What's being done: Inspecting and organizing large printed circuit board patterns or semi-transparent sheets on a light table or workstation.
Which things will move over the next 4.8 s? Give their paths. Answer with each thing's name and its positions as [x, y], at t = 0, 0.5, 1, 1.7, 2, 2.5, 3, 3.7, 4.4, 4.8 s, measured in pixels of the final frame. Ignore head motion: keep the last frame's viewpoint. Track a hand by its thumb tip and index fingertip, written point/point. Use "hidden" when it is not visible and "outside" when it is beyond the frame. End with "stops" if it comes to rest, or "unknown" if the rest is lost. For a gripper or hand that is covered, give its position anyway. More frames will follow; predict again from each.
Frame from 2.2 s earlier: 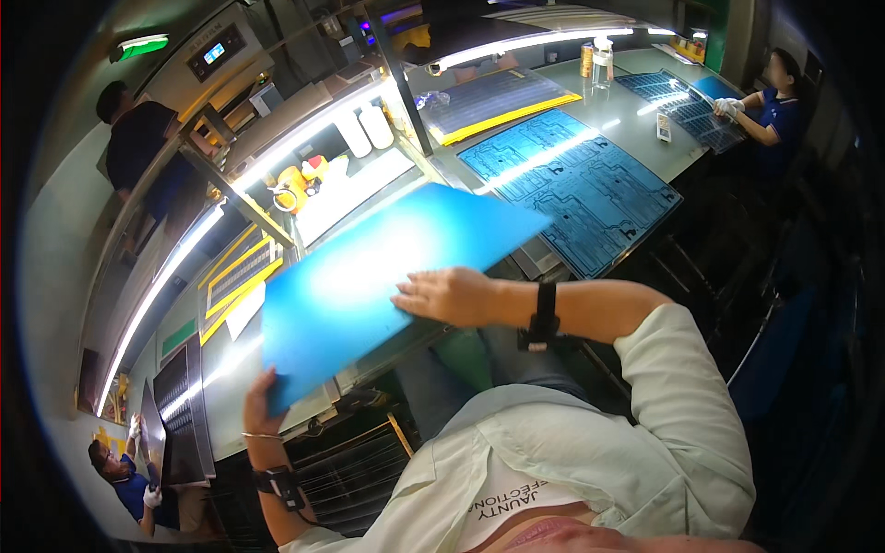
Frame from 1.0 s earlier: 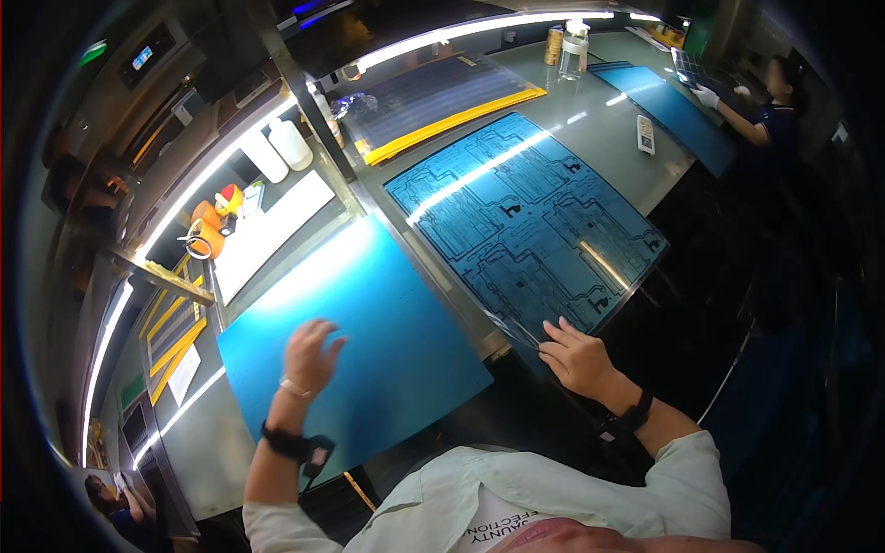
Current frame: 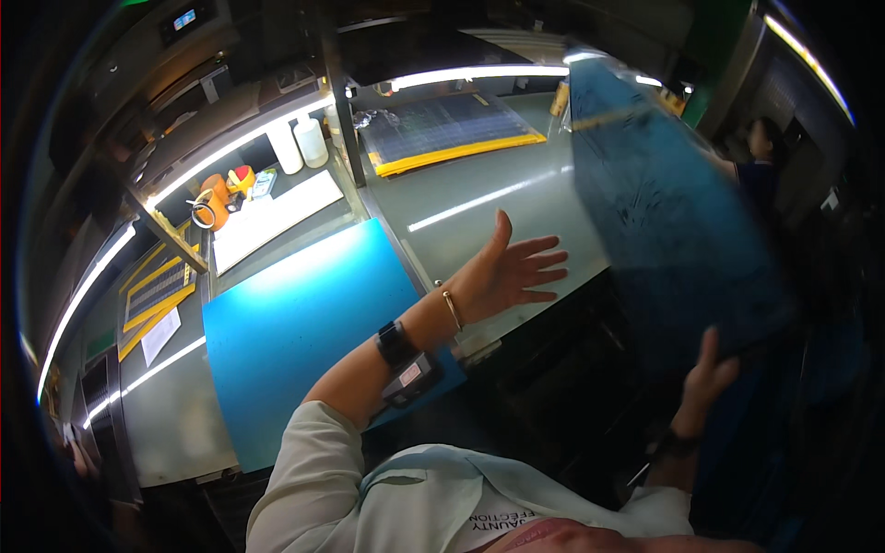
blue rectangular panel: [671, 228] [512, 248] [506, 249] [534, 259] stops
transparent circuit film with fine traces: hidden [512, 248] [506, 249] [503, 226] [528, 209] [577, 143] [519, 278] [353, 337] [313, 349] [321, 359]
left hand: [506, 216]/[559, 246] [484, 289]/[496, 289] [432, 268]/[485, 272] [470, 286]/[463, 284] [508, 309]/[504, 298] [507, 285]/[480, 239] [410, 211]/[451, 234] [213, 352]/[224, 348] [171, 303]/[177, 299] [196, 322]/[196, 321]
right hand: [705, 329]/[711, 312] [514, 390]/[516, 352] [512, 388]/[507, 363] [583, 201]/[586, 201] [608, 163]/[611, 158] [681, 146]/[671, 132] [713, 310]/[714, 291] [520, 361]/[514, 362] [468, 385]/[474, 388] [478, 377]/[485, 381]

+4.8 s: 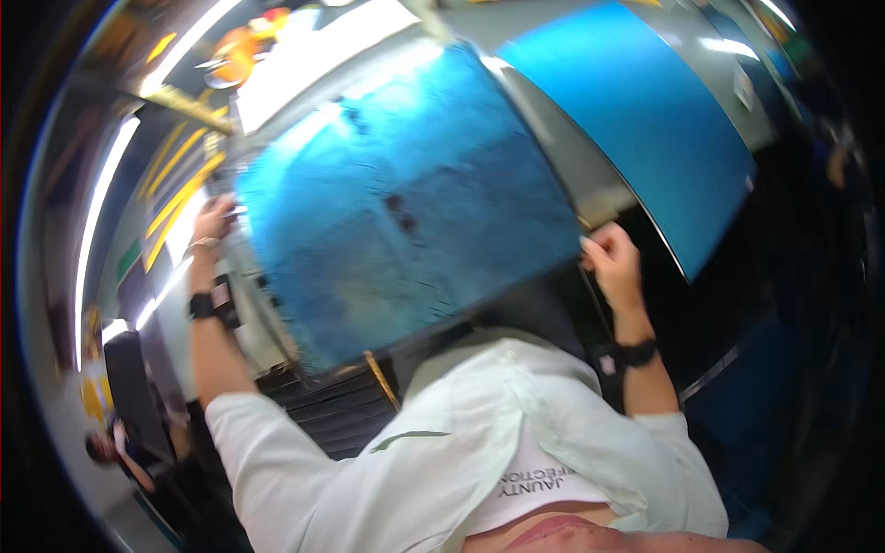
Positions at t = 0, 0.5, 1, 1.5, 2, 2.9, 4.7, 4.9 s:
blue rectangular panel: [394, 214] [394, 214] [394, 214] [394, 214] [394, 214] [394, 214] [351, 200] [384, 192]
transparent circuit film with fine traces: [391, 210] [421, 207] [419, 209] [419, 211] [413, 213] [400, 210] hidden hidden
left hand: [234, 190]/[235, 189] [266, 195]/[251, 187] [263, 189]/[257, 182] [266, 187]/[259, 180] unknown
right hand: [588, 243]/[596, 249] [607, 245]/[611, 245] [604, 249]/[608, 247] [607, 254]/[614, 253] [508, 117]/[498, 77] [608, 289]/[603, 245] outside/[481, 17] [450, 46]/[460, 54]

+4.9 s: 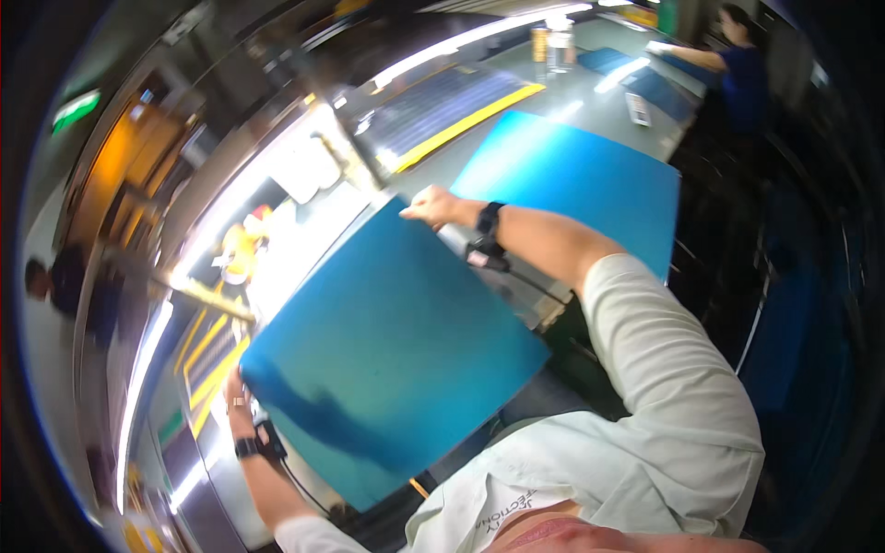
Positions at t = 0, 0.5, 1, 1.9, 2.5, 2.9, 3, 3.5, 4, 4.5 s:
blue rectangular panel: [581, 187] [574, 196] [682, 141] [575, 220] [557, 213] stops
transparent circuit film with bold traces: hidden hidden hidden [570, 208] [537, 224] [500, 275] [470, 298] [396, 377] [395, 376] [410, 372]
left hand: [241, 381]/[233, 366] [393, 337]/[371, 300] [472, 164]/[535, 182] [513, 240]/[545, 243] [427, 264]/[482, 243] [391, 320]/[399, 307] [351, 368]/[357, 348] [276, 412]/[280, 406] [271, 401]/[275, 393] [278, 378]/[268, 380]
right hand: [402, 215]/[413, 216] [670, 212]/[661, 221] [749, 211]/[740, 203] [614, 274]/[614, 270] [715, 233]/[704, 211] [664, 295]/[652, 262] [638, 304]/[628, 276] [553, 348]/[561, 351] [553, 355]/[563, 357] [560, 347]/[570, 346]

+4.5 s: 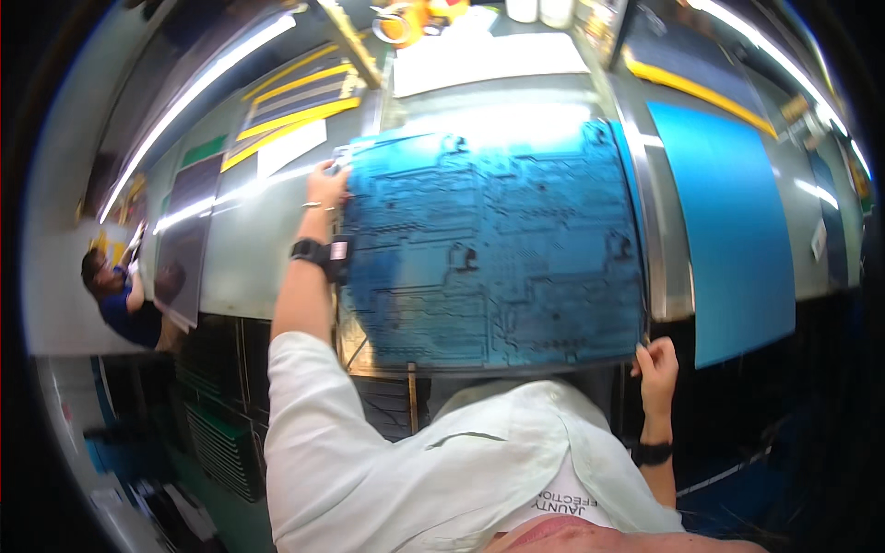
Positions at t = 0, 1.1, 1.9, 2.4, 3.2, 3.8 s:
blue rectangular panel: [730, 228] [730, 228] [730, 228] [730, 228] [730, 228] [712, 218]
left hand: [350, 169]/[337, 163] [371, 158]/[366, 139] [351, 210]/[326, 190] [336, 342]/[349, 356] [613, 51]/[624, 39] [697, 321]/[691, 321]
right hand: [640, 348]/[648, 354] [627, 207]/[632, 164] [627, 377]/[645, 345] [635, 336]/[619, 318] unknown

